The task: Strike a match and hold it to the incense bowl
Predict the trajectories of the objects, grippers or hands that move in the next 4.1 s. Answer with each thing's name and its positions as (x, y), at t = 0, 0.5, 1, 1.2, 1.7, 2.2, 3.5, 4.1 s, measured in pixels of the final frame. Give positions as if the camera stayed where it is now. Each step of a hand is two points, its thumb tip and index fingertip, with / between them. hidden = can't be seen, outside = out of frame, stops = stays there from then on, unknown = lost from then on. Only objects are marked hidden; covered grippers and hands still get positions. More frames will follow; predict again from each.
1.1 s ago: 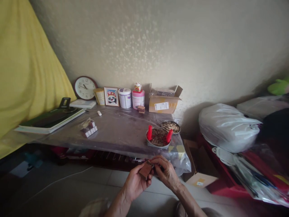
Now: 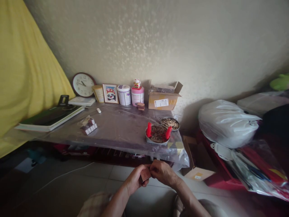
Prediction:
small brown matchbox: (145, 175) (145, 173) (141, 169) (140, 167) (140, 167) (140, 166) hidden (145, 157)
left hand: (148, 165)/(152, 169) (147, 164)/(152, 164) (141, 160)/(148, 156) (140, 159)/(147, 155) (139, 158)/(145, 157) (139, 158)/(143, 159) (149, 164)/(153, 158) (143, 159)/(147, 152)
right hand: (154, 171)/(151, 173) (154, 171)/(153, 172) (155, 162)/(152, 161) (154, 161)/(154, 162) (155, 160)/(155, 155) (151, 163)/(153, 161) (151, 163)/(152, 163) (160, 153)/(160, 154)

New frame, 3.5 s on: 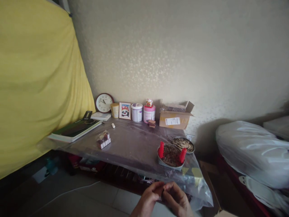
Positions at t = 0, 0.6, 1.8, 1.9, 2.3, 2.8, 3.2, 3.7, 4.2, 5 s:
wooden matchstick: (163, 192) (169, 181) (181, 170) (186, 169) (208, 149) (197, 150) (190, 151) stops
left hand: (161, 193)/(165, 185) (155, 184)/(159, 177) (158, 185)/(160, 181) (157, 184)/(159, 181) (159, 184)/(161, 182) (157, 186)/(159, 184) stops
right hand: (164, 191)/(164, 192) (175, 180)/(174, 181) (187, 177)/(185, 177) (193, 174)/(191, 175) (213, 153)/(212, 156) unknown

